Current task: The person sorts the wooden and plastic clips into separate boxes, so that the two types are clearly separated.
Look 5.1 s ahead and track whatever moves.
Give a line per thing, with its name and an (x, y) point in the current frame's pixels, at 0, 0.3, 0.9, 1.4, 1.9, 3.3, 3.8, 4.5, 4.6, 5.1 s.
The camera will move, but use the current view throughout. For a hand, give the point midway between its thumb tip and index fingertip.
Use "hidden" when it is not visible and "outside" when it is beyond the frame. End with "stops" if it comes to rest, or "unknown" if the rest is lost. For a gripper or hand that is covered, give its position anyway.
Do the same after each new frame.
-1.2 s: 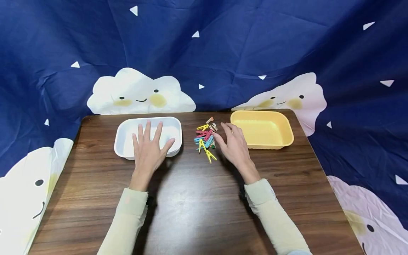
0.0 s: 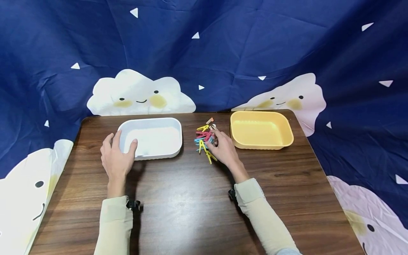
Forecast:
yellow plastic clip: (201, 145) (201, 145) (201, 145) (201, 145) (201, 145) (204, 143) (204, 139) (193, 137) (192, 136) (184, 134)
left hand: (133, 135) (125, 137) (120, 143) (120, 146) (121, 148) (124, 149) stops
right hand: (213, 137) (211, 139) (207, 143) (205, 143) (203, 145) (207, 142) (207, 139) (198, 138) (196, 137) (188, 135)

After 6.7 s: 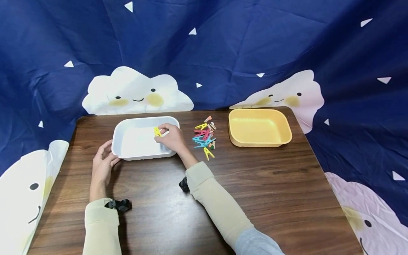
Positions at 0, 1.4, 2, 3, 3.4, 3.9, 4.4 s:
yellow plastic clip: (157, 132) (151, 145) stops
right hand: (162, 133) (156, 136) (155, 128) (179, 122) (190, 125) (200, 128) (207, 135)

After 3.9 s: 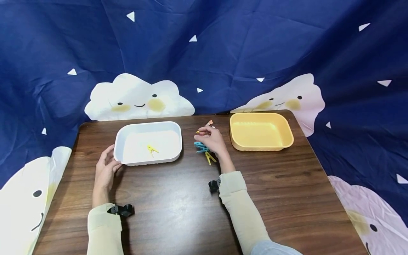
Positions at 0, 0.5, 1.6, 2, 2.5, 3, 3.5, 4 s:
yellow plastic clip: (209, 157) (209, 157) (208, 157) (209, 157) (209, 153) (209, 149) (204, 144) (194, 140)
right hand: (201, 133) (209, 139) (209, 154) (211, 154) (213, 150) (213, 146) (208, 140) (197, 136)

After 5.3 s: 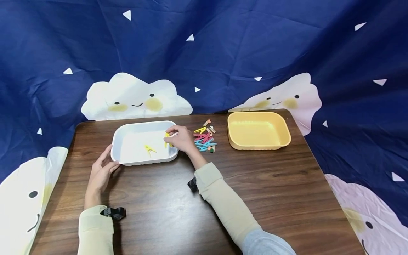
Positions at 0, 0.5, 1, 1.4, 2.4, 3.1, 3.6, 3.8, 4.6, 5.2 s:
yellow plastic clip: (166, 139) (158, 140) (154, 145) (152, 150) (161, 148) stops
right hand: (170, 135) (161, 136) (157, 142) (155, 142) (160, 132) (179, 130) (197, 131) (202, 131) (212, 140) (214, 143)

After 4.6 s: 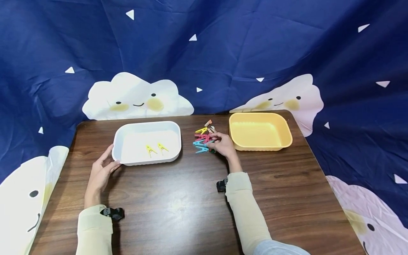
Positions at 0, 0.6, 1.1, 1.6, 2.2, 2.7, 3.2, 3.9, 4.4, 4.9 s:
blue plastic clip: (209, 143) (209, 143) (208, 141) (207, 139) (201, 137) (191, 136) (181, 137) (168, 139) (161, 144) (158, 145)
right hand: (213, 140) (215, 143) (214, 142) (211, 140) (205, 138) (196, 137) (186, 138) (173, 140) (165, 144) (164, 146)

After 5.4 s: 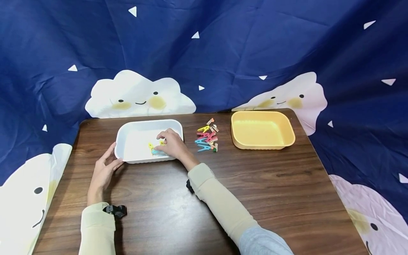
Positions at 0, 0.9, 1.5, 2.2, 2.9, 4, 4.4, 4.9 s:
red plastic clip: (212, 139) (212, 139) (212, 139) (212, 139) (212, 137) (210, 134) (205, 133) (197, 132)
right hand: (161, 145) (170, 134) (201, 133) (213, 137) (214, 136) (211, 133) (207, 132) (198, 132)

